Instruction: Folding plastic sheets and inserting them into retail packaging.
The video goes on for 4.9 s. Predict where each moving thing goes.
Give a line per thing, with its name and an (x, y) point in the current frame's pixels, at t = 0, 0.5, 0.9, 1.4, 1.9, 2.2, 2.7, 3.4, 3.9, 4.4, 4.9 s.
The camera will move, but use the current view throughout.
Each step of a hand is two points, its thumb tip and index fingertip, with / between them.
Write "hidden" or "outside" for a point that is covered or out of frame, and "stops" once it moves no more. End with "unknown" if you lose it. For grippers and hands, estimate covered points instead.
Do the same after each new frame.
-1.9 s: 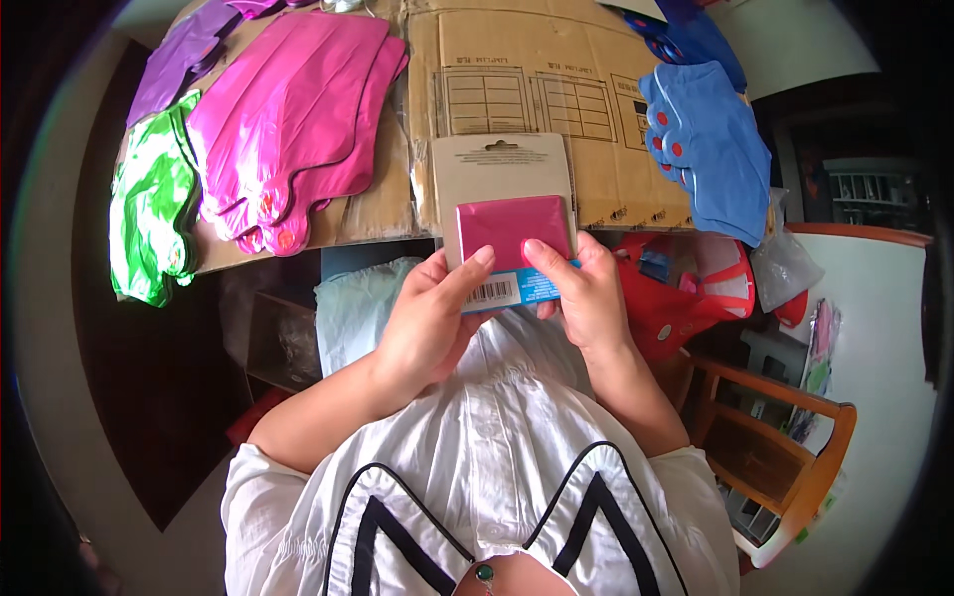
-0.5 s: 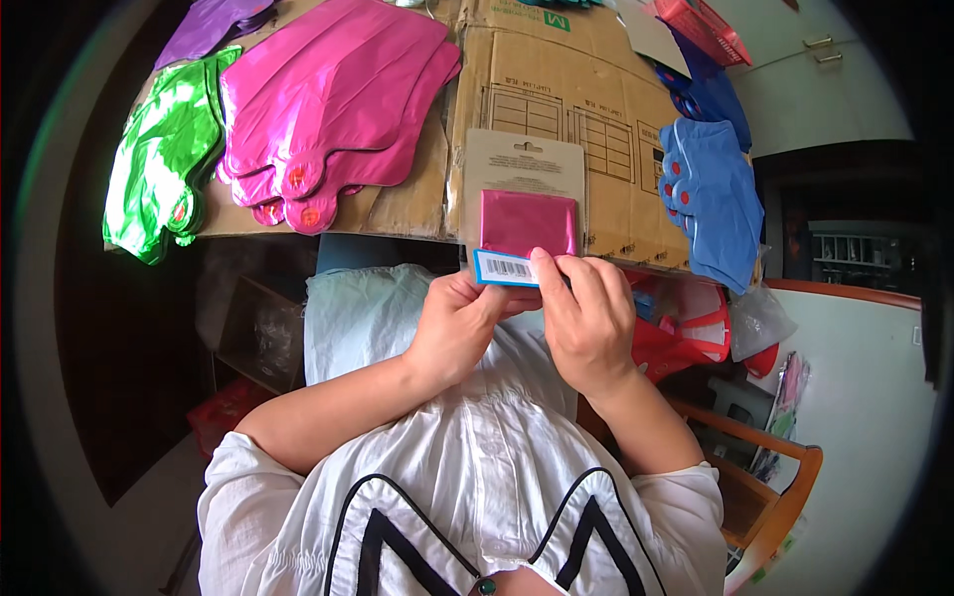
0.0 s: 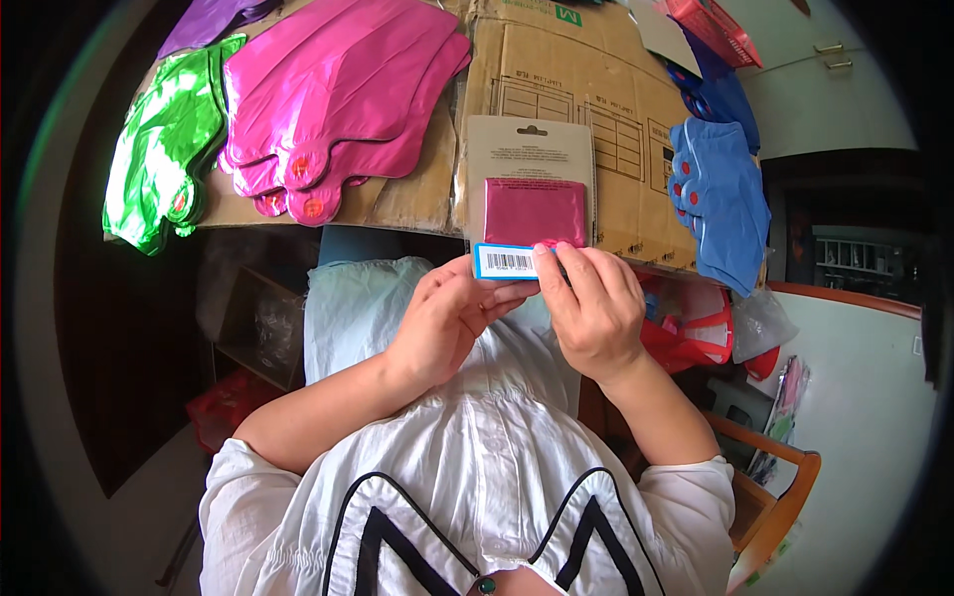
cardboard backing card with blue barcode flap: (531, 174) (540, 179) (545, 191) (544, 182) (537, 182) (535, 180) (554, 172) (553, 171) (549, 179) (563, 175) (549, 177)
folded pink foil balloon: (535, 212) (537, 219) (536, 230) (536, 219) (531, 223) (558, 223) (578, 209) (561, 216) (546, 216) (556, 215) (546, 214)
clear plastic sleeve with warning text: (531, 167) (541, 167) (552, 184) (550, 183) (541, 186) (548, 185) (571, 178) (569, 184) (551, 195) (560, 201) (551, 201)
left hand: (491, 266)/(523, 254) (497, 257)/(519, 262) (488, 258)/(511, 269) (489, 247)/(507, 266) (477, 281)/(449, 276) (526, 258)/(560, 227) (567, 255)/(586, 243) (517, 254)/(558, 230) (476, 305)/(475, 281) (504, 267)/(510, 274) (513, 285)/(511, 297)
right hand: (557, 279)/(550, 247) (584, 279)/(610, 254) (572, 281)/(563, 280) (574, 269)/(557, 277) (574, 272)/(564, 275) (571, 268)/(560, 276) (575, 265)/(569, 275) (580, 262)/(567, 277) (594, 264)/(578, 284) (580, 284)/(567, 280) (578, 279)/(554, 280)

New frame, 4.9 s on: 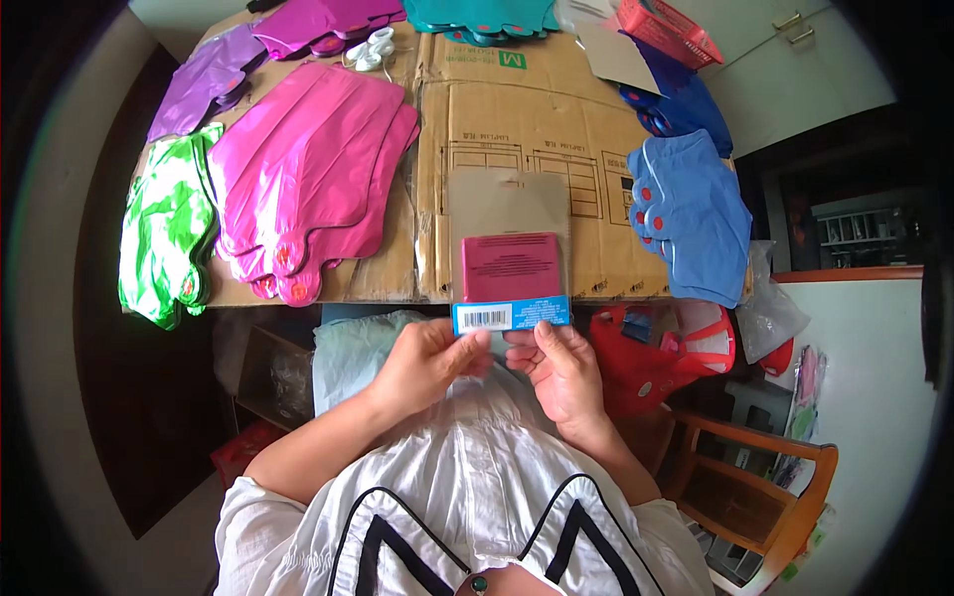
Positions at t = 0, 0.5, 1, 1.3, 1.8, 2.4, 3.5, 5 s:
cardboard backing card with blue barcode flap: (510, 231) (513, 224) (526, 229) (507, 223) (507, 213) (517, 212) (537, 197) (512, 325)
folded pink foil balloon: (511, 267) (512, 261) (519, 264) (509, 258) (510, 249) (515, 254) (537, 246) hidden
clear plastic sleeve with warning text: (510, 256) (507, 247) (513, 253) (503, 247) (506, 240) (513, 247) (538, 234) (512, 325)
left hand: (484, 338)/(487, 346) (500, 258)/(498, 180) (512, 289)/(529, 201) (501, 267)/(489, 172) (501, 281)/(492, 195) (512, 280)/(501, 209) (522, 279)/(541, 212) (473, 307)/(480, 215)
right hand: (548, 324)/(527, 326) (539, 322)/(521, 325) (535, 328)/(517, 328) (537, 323)/(526, 321) (537, 311)/(528, 314) (533, 316)/(521, 313) (538, 304)/(525, 304) (545, 336)/(548, 316)

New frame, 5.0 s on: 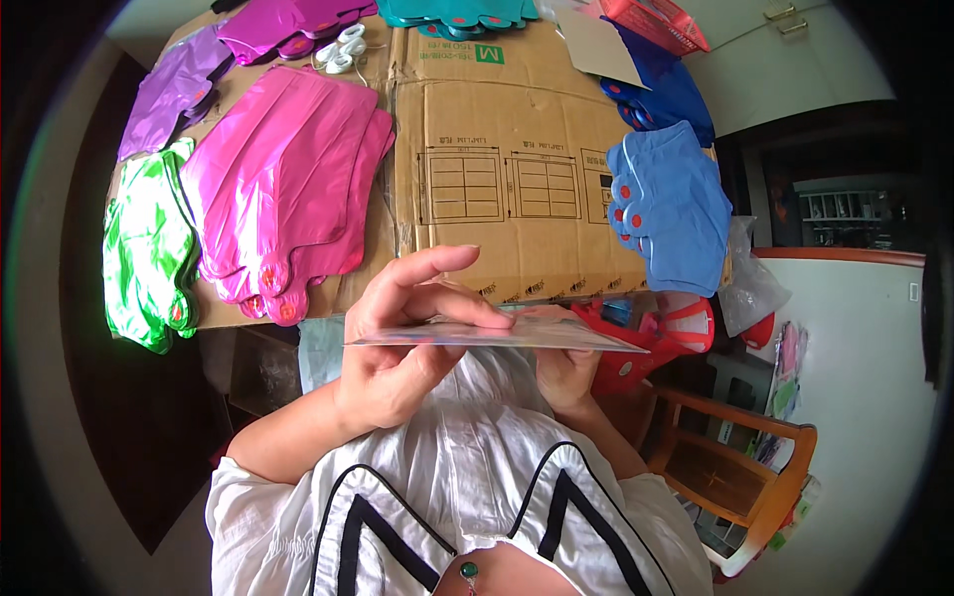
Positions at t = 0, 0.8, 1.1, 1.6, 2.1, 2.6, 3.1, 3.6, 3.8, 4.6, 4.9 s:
cardboard backing card with blue barcode flap: (492, 335) (464, 280) (465, 289) (490, 373) (463, 404) (428, 220) (462, 228) (468, 252) (467, 277) (465, 283) (491, 299)
folded pink foil balloon: hidden (474, 315) (478, 330) (490, 381) (468, 318) (449, 262) (481, 269) (478, 292) (483, 310) (496, 322) (505, 353)
clear plastic sleeve with warning text: (492, 335) (473, 305) (475, 320) (495, 377) (473, 411) (444, 251) (475, 257) (447, 222) (445, 183) (482, 168) (482, 168)
left hand: (455, 334)/(457, 241) (440, 303)/(401, 206) (446, 323)/(421, 243) (477, 403)/(426, 281) (464, 441)/(428, 304) (403, 254)/(417, 230) (445, 264)/(459, 241) (400, 166)/(423, 162) (393, 142)/(399, 130) (445, 351)/(466, 310) (458, 380)/(490, 347)
right hand: (525, 336)/(526, 317) (535, 342)/(549, 281) (541, 336)/(536, 294) (518, 372)/(528, 340) (515, 383)/(534, 356) (555, 306)/(564, 284) (511, 317)/(508, 325) (513, 337)/(510, 346) (513, 352)/(509, 352) (501, 352)/(493, 338) (527, 346)/(499, 340)

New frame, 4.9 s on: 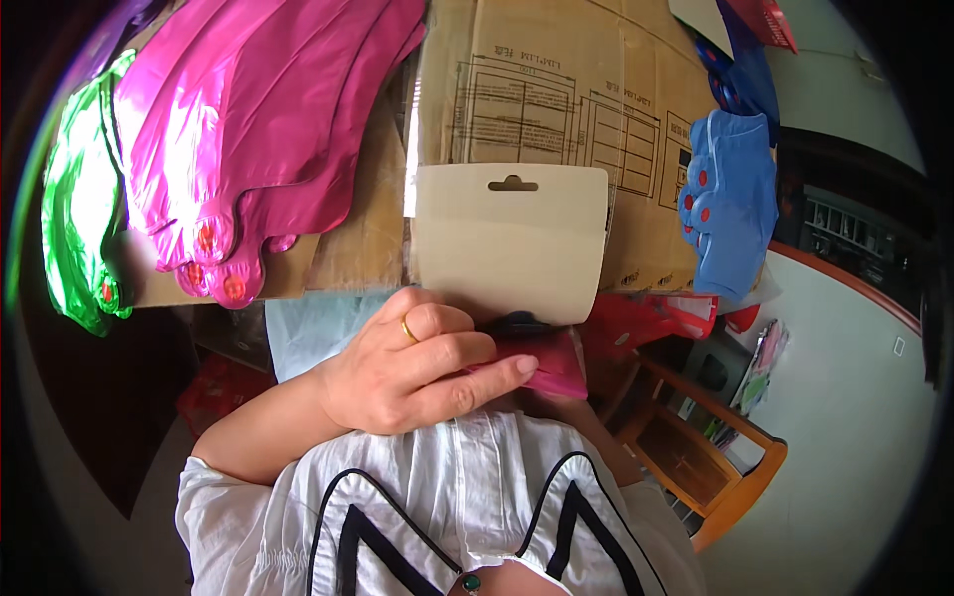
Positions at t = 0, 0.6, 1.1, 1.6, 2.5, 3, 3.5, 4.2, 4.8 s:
cardboard backing card with blue barcode flap: (510, 261) (506, 207) (497, 204) (488, 209) (507, 199) (483, 183) (499, 211) (501, 207) (496, 218)
folded pink foil balloon: (543, 367) (512, 257) (493, 256) (456, 250) (450, 249) (465, 261) (495, 260) (491, 261) (493, 273)
small white ribbon coil: hidden hidden hidden hidden hidden outside outside (562, 215) hidden
left hand: (472, 387)/(528, 362) (452, 365)/(448, 337) (464, 291)/(482, 291) (465, 289)/(490, 283) (467, 288)/(488, 272) (468, 289)/(481, 268) (478, 293)/(490, 282) (472, 293)/(483, 272) (471, 299)/(481, 274)
right hand: (544, 325)/(512, 314) (519, 311)/(503, 301) (560, 300)/(571, 277) (478, 318)/(458, 198) (455, 307)/(428, 195) (473, 276)/(436, 210) outside (578, 181)/(577, 167) (540, 274)/(506, 264)

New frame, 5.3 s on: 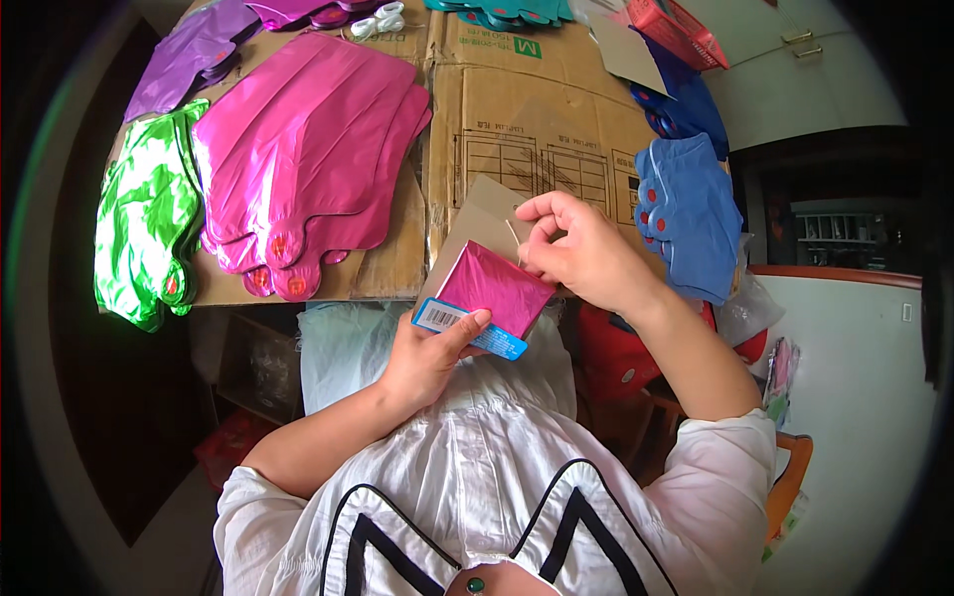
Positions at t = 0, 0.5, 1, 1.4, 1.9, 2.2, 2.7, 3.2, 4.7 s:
cardboard backing card with blue barcode flap: (492, 246) (492, 245) (487, 243) (492, 246) (503, 249) (501, 252) (517, 269) (517, 271) (526, 267)
folded pink foil balloon: (495, 289) (488, 291) (489, 290) (489, 290) (495, 286) (497, 289) (523, 301) (516, 305) (522, 319)
clear plastic sleeve with warning text: (519, 158) (519, 158) (519, 158) (519, 158) (519, 158) (519, 158) (519, 158) (509, 196) (516, 232)
left hand: (482, 311)/(487, 307) (483, 311)/(487, 304) (484, 311)/(487, 299) (484, 309)/(486, 315) (484, 308)/(486, 314) (492, 317)/(493, 318) (485, 253)/(498, 230) (477, 266)/(482, 258) (508, 295)/(509, 288)
right hand: (530, 243)/(522, 232) (508, 289)/(509, 281) (505, 282)/(502, 257) (512, 283)/(556, 246) (522, 331)/(498, 336) (511, 316)/(496, 315) (546, 321)/(538, 325) (535, 327)/(527, 330) (512, 340)/(500, 343)

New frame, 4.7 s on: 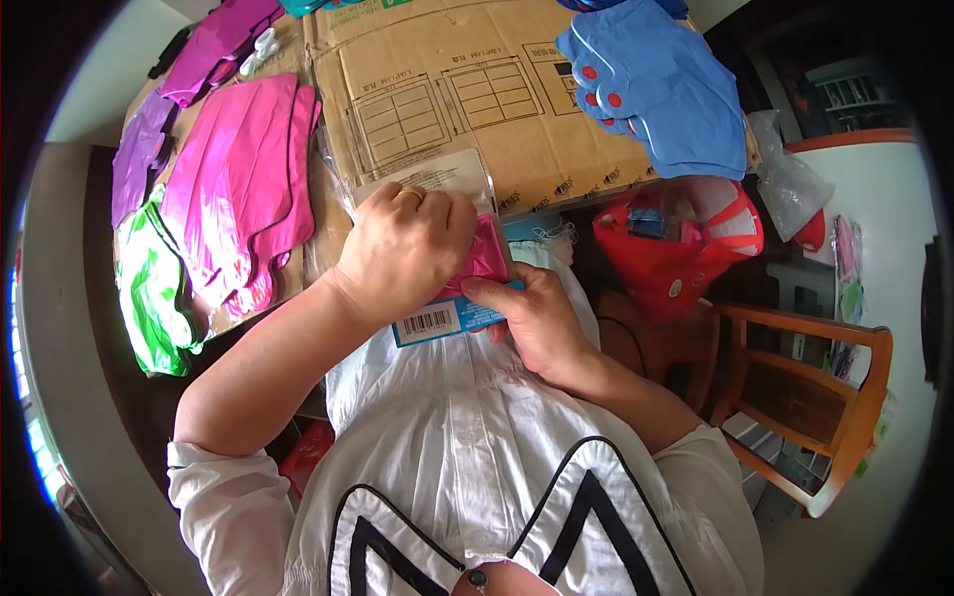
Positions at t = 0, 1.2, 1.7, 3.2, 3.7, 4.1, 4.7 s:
cardboard backing card with blue barcode flap: (465, 201) (468, 218) (454, 202) (417, 210) (405, 214) (402, 211) (396, 201)
folded pink foil balloon: (480, 256) (470, 264) (481, 250) (433, 241) (419, 228) (421, 235) (415, 229)
clear plastic sleeve with warning text: (425, 171) (427, 167) (423, 169) (400, 179) (394, 188) (393, 189) (388, 195)
left hand: (450, 237)/(442, 229) (453, 222)/(438, 223) (430, 258)/(452, 228) (379, 244)/(428, 243) (381, 264)/(433, 252) (427, 267)/(451, 253) (424, 291)/(447, 269)
right hand: (470, 283)/(469, 289) (470, 285)/(472, 295) (474, 274)/(474, 279) (477, 292)/(462, 270) (470, 262)/(462, 246) (469, 275)/(448, 255) (461, 278)/(442, 257)

